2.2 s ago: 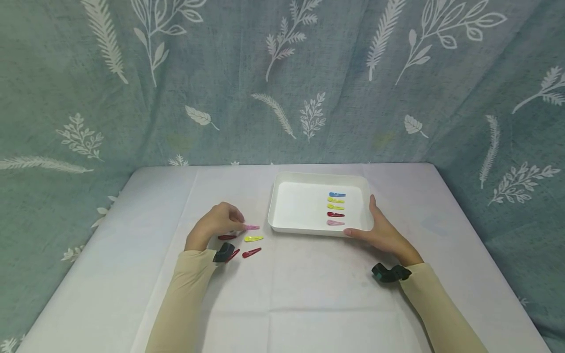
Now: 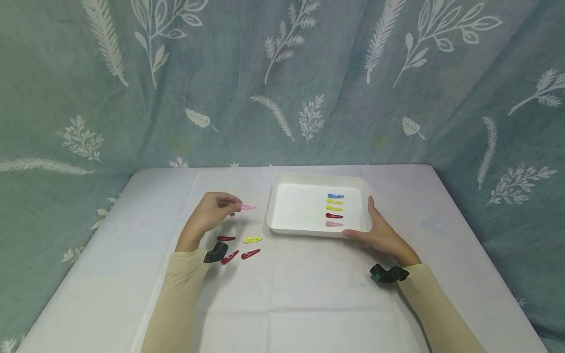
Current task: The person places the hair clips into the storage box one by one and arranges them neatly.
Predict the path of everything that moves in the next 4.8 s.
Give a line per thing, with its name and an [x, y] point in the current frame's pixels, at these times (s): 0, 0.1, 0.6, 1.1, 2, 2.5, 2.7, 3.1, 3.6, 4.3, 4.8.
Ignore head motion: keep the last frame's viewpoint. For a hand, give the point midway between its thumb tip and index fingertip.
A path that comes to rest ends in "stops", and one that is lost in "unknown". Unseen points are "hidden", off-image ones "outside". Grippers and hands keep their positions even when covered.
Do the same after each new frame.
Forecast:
pink hair clip: [247, 207] [248, 203] [261, 185] [270, 175] [290, 161] [303, 161] [306, 162] [311, 167] [315, 173] [318, 182] [317, 187]
left hand: [231, 205] [232, 201] [244, 182] [252, 172] [272, 159] [285, 158] [289, 159] [294, 164] [298, 170] [301, 179] [300, 183]

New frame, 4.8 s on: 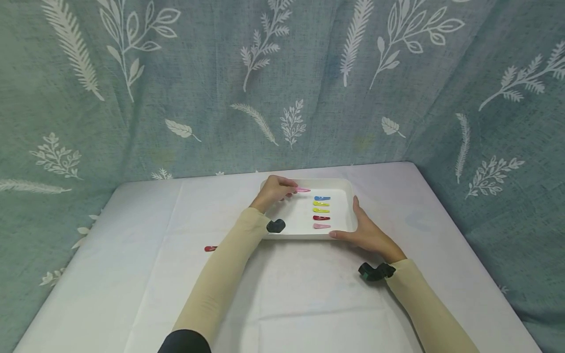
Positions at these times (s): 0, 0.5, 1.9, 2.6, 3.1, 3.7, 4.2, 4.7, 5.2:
left hand: [286, 187] [285, 192] [285, 195] [285, 195] [285, 196] [285, 196] [279, 188] [260, 173] [231, 177]

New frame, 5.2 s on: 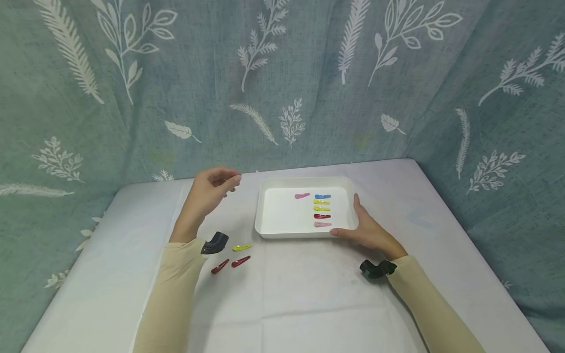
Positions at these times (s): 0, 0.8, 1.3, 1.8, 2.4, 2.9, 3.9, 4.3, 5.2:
dark red hair clip: [215, 248] [215, 248] [215, 248] [215, 248] [215, 248] [216, 248] [215, 245] [215, 244] [227, 224]
left hand: [231, 177] [203, 204] [200, 217] [201, 233] [206, 253] [204, 251] [200, 250] [199, 248] [212, 223]

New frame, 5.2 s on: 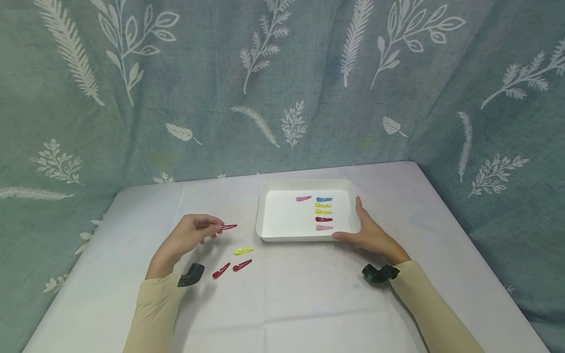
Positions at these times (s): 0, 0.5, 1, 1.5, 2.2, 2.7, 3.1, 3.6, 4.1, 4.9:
dark red hair clip: [228, 227] [242, 207] [259, 195] [272, 187] [289, 187] [298, 192] [302, 197] [304, 202] stops
left hand: [213, 226] [225, 206] [242, 194] [256, 187] [272, 186] [281, 190] [285, 195] [286, 202] stops

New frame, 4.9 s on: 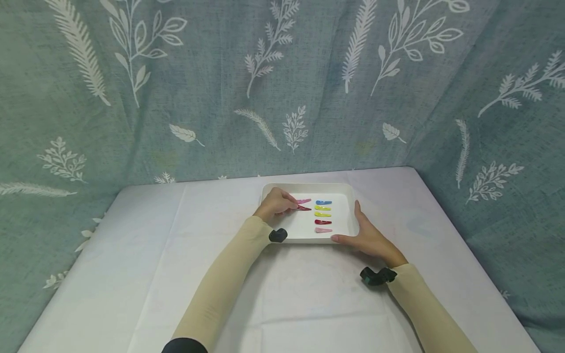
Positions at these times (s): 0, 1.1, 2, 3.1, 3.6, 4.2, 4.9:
left hand: [286, 206] [279, 196] [239, 199] [224, 239] [222, 244] [224, 251] [225, 255]

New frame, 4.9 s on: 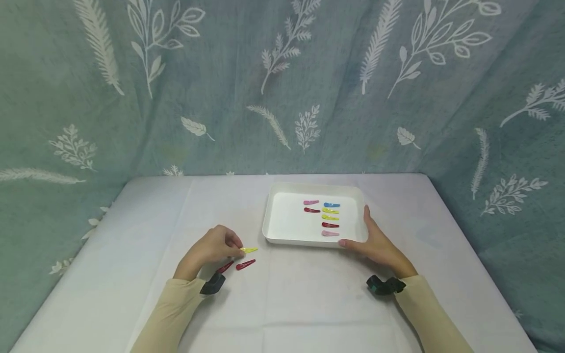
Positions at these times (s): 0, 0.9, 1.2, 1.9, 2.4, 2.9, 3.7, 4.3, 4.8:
yellow hair clip: [249, 250] [249, 250] [249, 249] [253, 239] [257, 234] [268, 224] [286, 212] [297, 206] [306, 205]
left hand: [231, 252] [231, 252] [231, 250] [236, 237] [240, 230] [250, 221] [267, 210] [279, 203] [287, 202]

